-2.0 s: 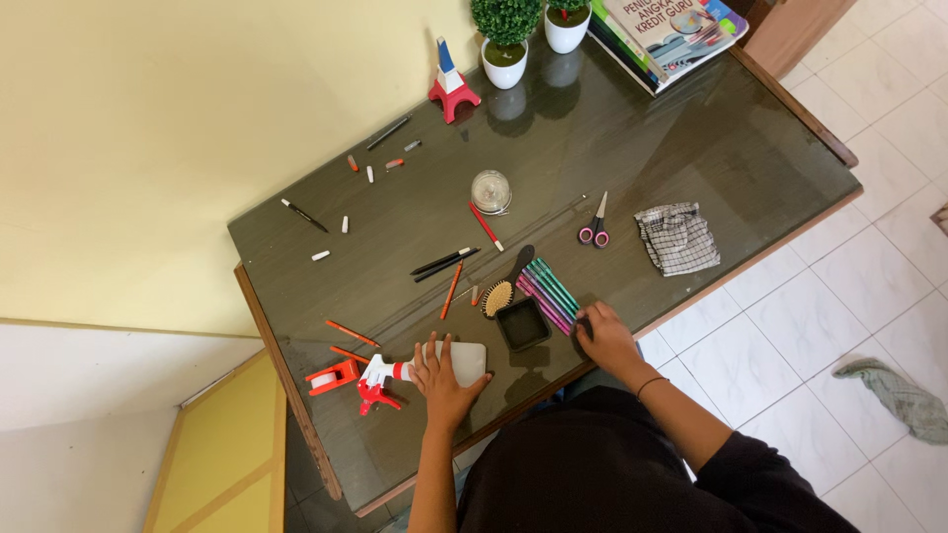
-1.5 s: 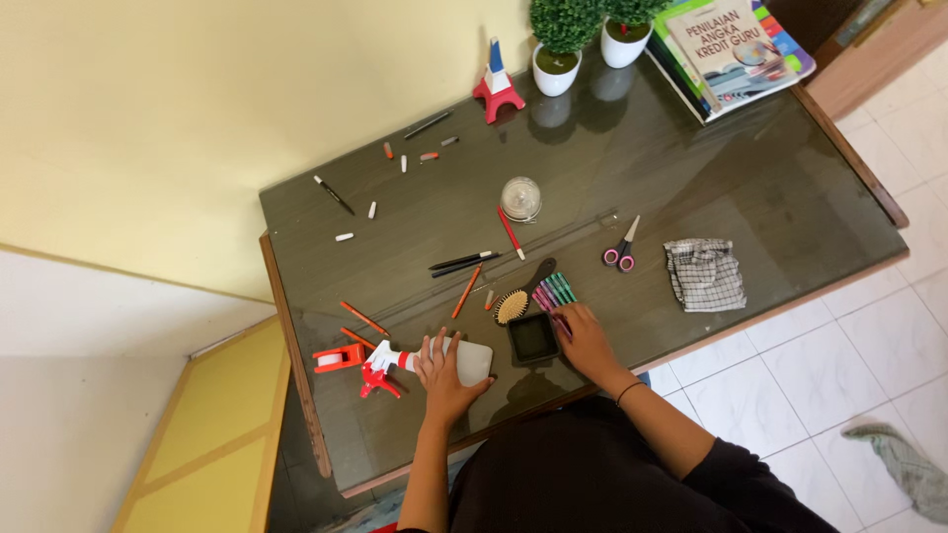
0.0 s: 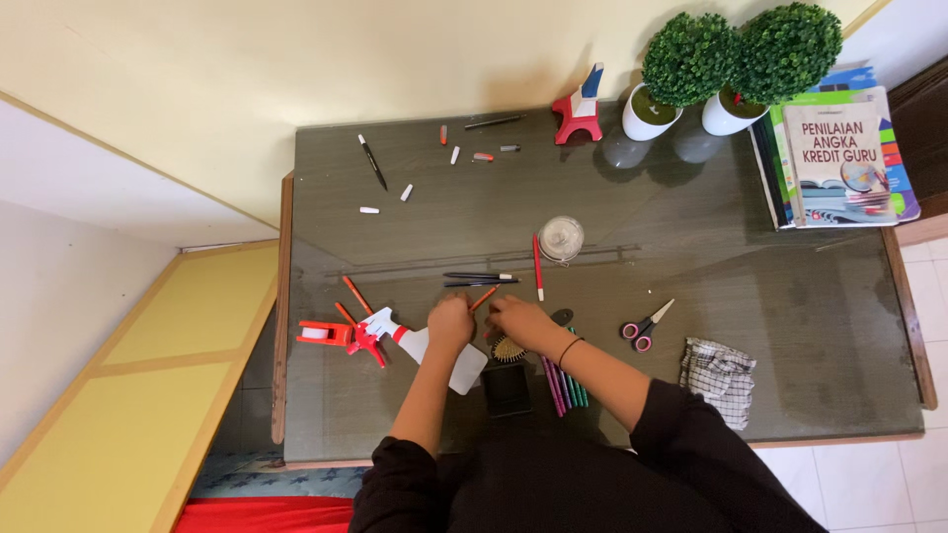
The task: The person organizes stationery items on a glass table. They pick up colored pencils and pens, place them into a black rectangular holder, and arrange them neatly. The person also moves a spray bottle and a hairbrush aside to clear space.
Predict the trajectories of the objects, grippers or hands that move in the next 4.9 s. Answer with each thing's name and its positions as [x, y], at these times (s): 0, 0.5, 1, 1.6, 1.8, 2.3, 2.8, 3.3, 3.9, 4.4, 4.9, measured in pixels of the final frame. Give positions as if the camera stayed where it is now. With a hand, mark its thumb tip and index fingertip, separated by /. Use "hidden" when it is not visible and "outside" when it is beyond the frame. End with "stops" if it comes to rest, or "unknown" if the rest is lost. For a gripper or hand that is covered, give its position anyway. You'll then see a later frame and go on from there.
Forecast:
orange pen: [480, 302] [466, 318] [483, 360] [464, 391] [458, 399] [461, 390] [461, 387] [443, 394] [447, 393] [451, 394] [444, 381]
orange translucent pen cap: [493, 311] [508, 291] [513, 320] [493, 349] [477, 361] [475, 359] [461, 351] [439, 354] [457, 355] [464, 353] [467, 341]
left hand: [471, 310]/[467, 305] [466, 337]/[466, 324] [482, 372]/[485, 357] [461, 403]/[468, 391] [458, 408]/[464, 396] [458, 395]/[466, 380] [460, 386]/[468, 373] [444, 390]/[450, 377] [446, 392]/[455, 380] [449, 393]/[458, 380] [436, 388]/[447, 378]
right hand: [497, 331]/[491, 325] [514, 297]/[510, 286] [522, 327]/[514, 305] [498, 347]/[498, 341] [481, 359]/[488, 349] [475, 360]/[478, 337] [456, 399]/[467, 332] [439, 385]/[442, 335] [458, 360]/[459, 344] [467, 355]/[466, 344] [469, 346]/[468, 333]

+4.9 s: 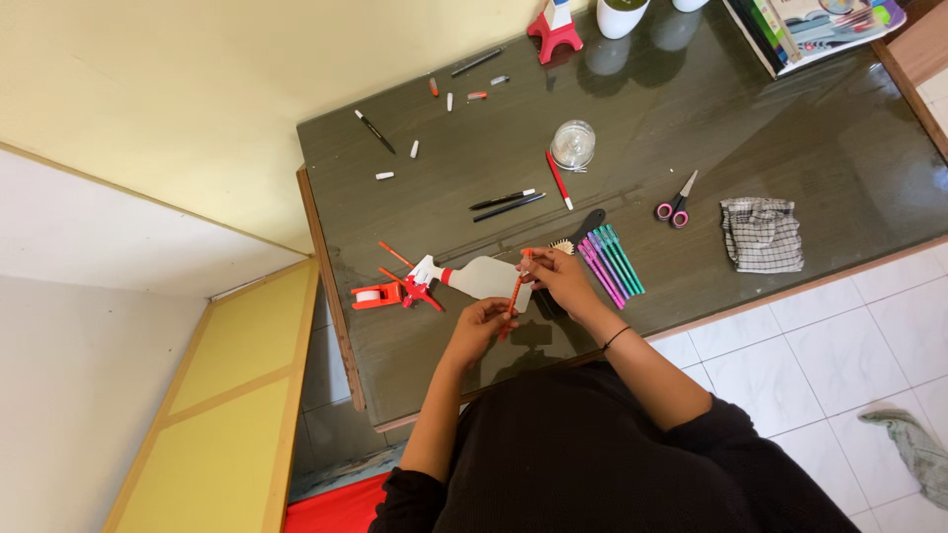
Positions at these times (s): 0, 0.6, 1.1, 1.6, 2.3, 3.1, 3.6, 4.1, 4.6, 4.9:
orange pen: [512, 303] [398, 251] [407, 259] [413, 254] [423, 258] [448, 265] [468, 229] stops
orange pen: [397, 255] [397, 255] [406, 265] [419, 257] [425, 262] [450, 267] [467, 278] [499, 299] [507, 299] [513, 293]
left hand: [506, 314]/[513, 304] [393, 265]/[397, 254] [394, 261]/[404, 250] [406, 266]/[397, 232] [420, 268]/[421, 250] [442, 274]/[441, 265] [466, 287]/[462, 279] [500, 309]/[497, 298] [512, 312]/[507, 300] [517, 305]/[513, 292]
right hand: [529, 261]/[523, 254] [526, 260]/[523, 254] [532, 263]/[529, 257] [530, 257]/[528, 252] [533, 264]/[527, 261] [522, 263]/[520, 258] [524, 258]/[521, 261] [528, 260]/[524, 264] [524, 268]/[523, 262] [522, 278]/[525, 255]

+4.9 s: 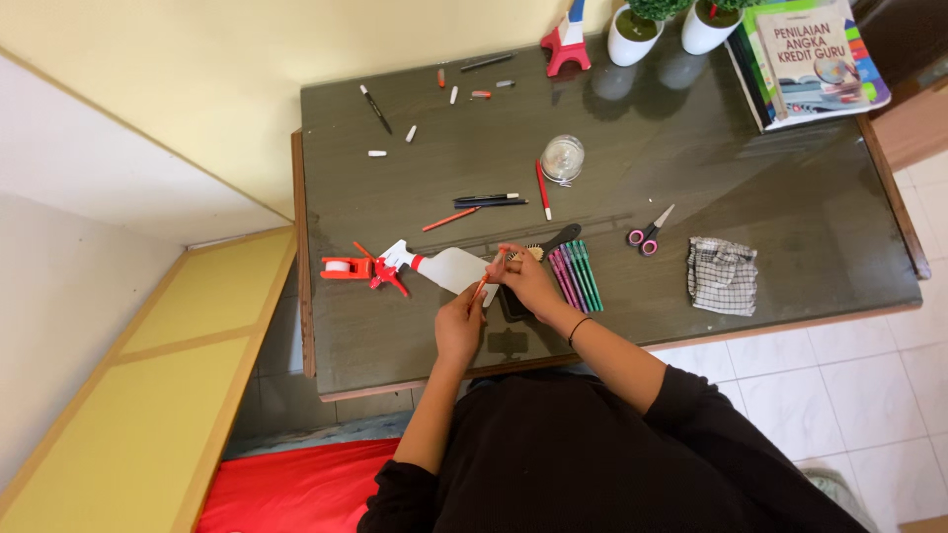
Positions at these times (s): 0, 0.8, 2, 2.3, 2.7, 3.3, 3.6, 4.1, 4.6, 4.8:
orange pen: [483, 284] [485, 274] [500, 266] [566, 256] [612, 295] [603, 274] [598, 268] stops
orange translucent pen cap: [504, 249] [506, 246] [511, 226] [580, 218] [609, 261] [594, 244] stops
left hand: [484, 294]/[482, 282] [478, 292]/[482, 263] [514, 306]/[494, 271] [523, 310]/[517, 289] [523, 313]/[520, 306] stops
right hand: [493, 270]/[500, 248] [498, 263]/[507, 238] [509, 250]/[511, 236] [575, 246]/[574, 233] [610, 281]/[611, 274] [599, 260]/[605, 254] [595, 255]/[599, 252] [596, 255]/[599, 251] [603, 265]/[606, 257] [599, 272]/[607, 261]

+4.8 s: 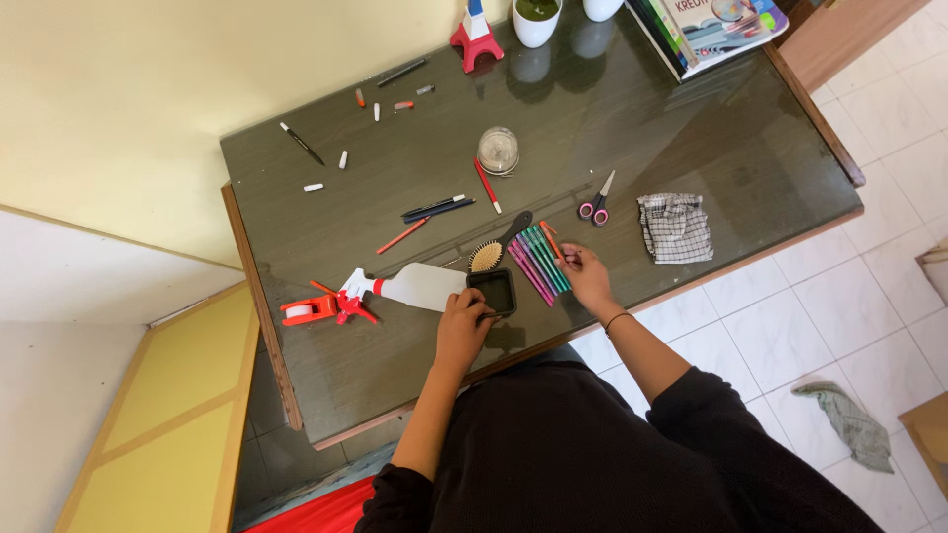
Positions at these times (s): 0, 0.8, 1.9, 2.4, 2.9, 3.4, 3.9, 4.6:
left hand: [494, 318]/[489, 312] [492, 320]/[485, 313] [501, 320]/[495, 314] [500, 318]/[496, 310] [472, 303]/[465, 287] [381, 292]/[380, 284] [399, 248]/[393, 238] [403, 252]/[401, 245]
right hand: [560, 261]/[565, 248] [548, 324]/[550, 310] [552, 325]/[550, 306] [552, 328]/[550, 307] [560, 322]/[558, 314] [556, 328]/[559, 322] [557, 292]/[557, 287] [415, 116]/[403, 95]

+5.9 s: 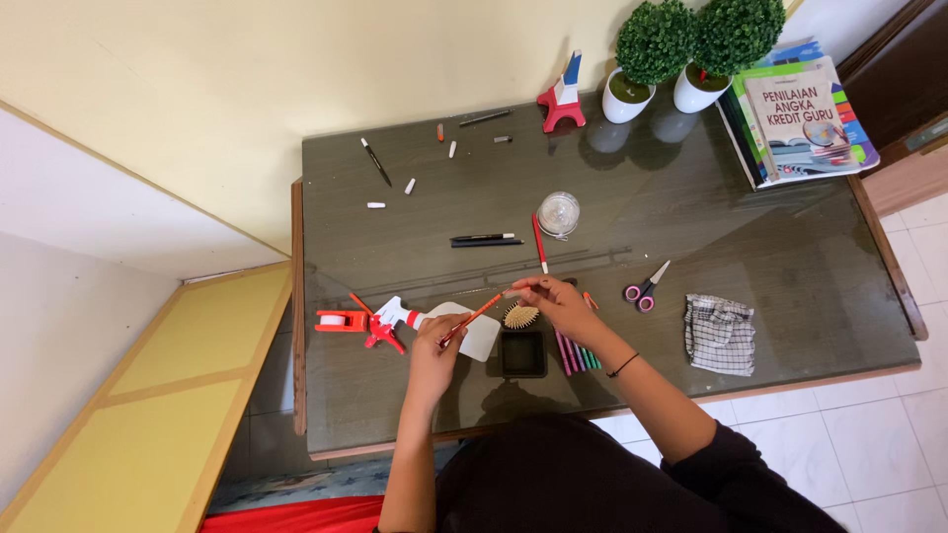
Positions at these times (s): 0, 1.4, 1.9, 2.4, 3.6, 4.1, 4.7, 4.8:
orange pen: [472, 317] [488, 334] [481, 337] [378, 289] stops
orange pen: [364, 308] [364, 308] [364, 308] hidden [357, 293] [443, 315] [490, 350] [494, 352]
orange translucent pen cap: [514, 292] [520, 311] [514, 324] [507, 307] [495, 291] [490, 302] [520, 326] [522, 327]
left hand: [464, 330]/[467, 315] [481, 346]/[484, 334] [462, 350]/[463, 336] [364, 300]/[371, 288] [344, 297]/[347, 288] [431, 324]/[440, 320] [477, 364]/[485, 353] [478, 366]/[485, 355]
right hand: [525, 292]/[517, 288] [525, 309]/[521, 309] [528, 313]/[520, 316] [517, 301]/[509, 305] [505, 286]/[497, 291] [500, 296]/[493, 298] [528, 315]/[525, 315] [529, 319]/[526, 321]

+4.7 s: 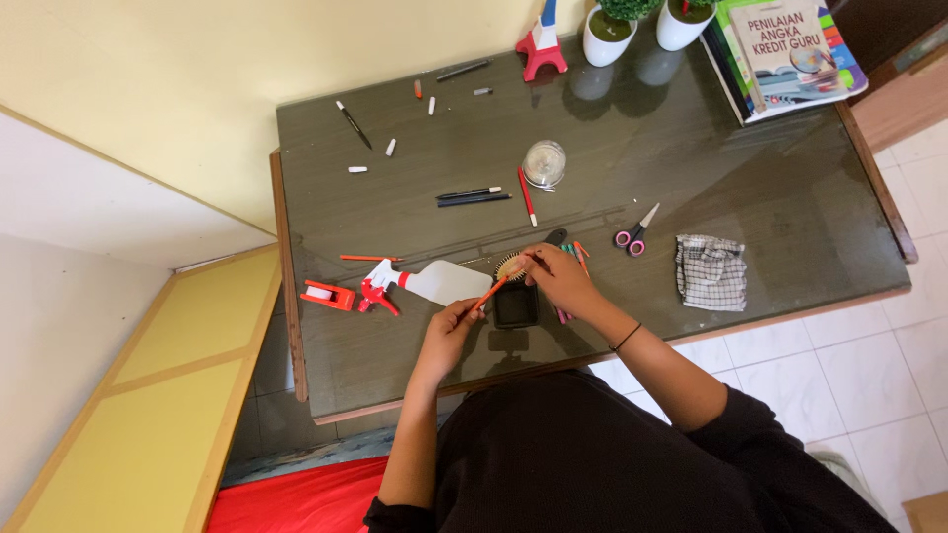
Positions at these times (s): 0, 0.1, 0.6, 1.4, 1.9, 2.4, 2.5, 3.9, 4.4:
orange pen: [369, 258] [369, 258] [369, 258] [369, 258] [369, 258] [369, 258] [369, 258] [387, 264] [394, 271]
orange pen: [487, 296] [491, 298] [499, 290] [543, 271] [617, 258] [614, 260] [613, 262] [605, 276] hidden
orange translucent pen cap: [517, 272] [519, 273] [525, 273] [561, 241] [606, 234] [598, 237] [600, 237] hidden hidden
left hand: [476, 313]/[483, 303] [477, 315]/[484, 304] [479, 309]/[486, 290] [525, 317]/[523, 297] [531, 310]/[527, 293] [535, 304]/[530, 287] [534, 301]/[530, 285] [371, 257]/[373, 245] [373, 254]/[370, 242]
right hand: [524, 260]/[521, 262] [525, 264]/[523, 267] [525, 268]/[520, 275] [543, 280]/[540, 273] [614, 267]/[617, 260] [613, 267]/[614, 263] [612, 268]/[614, 264] [505, 155]/[505, 150] [451, 92]/[435, 87]

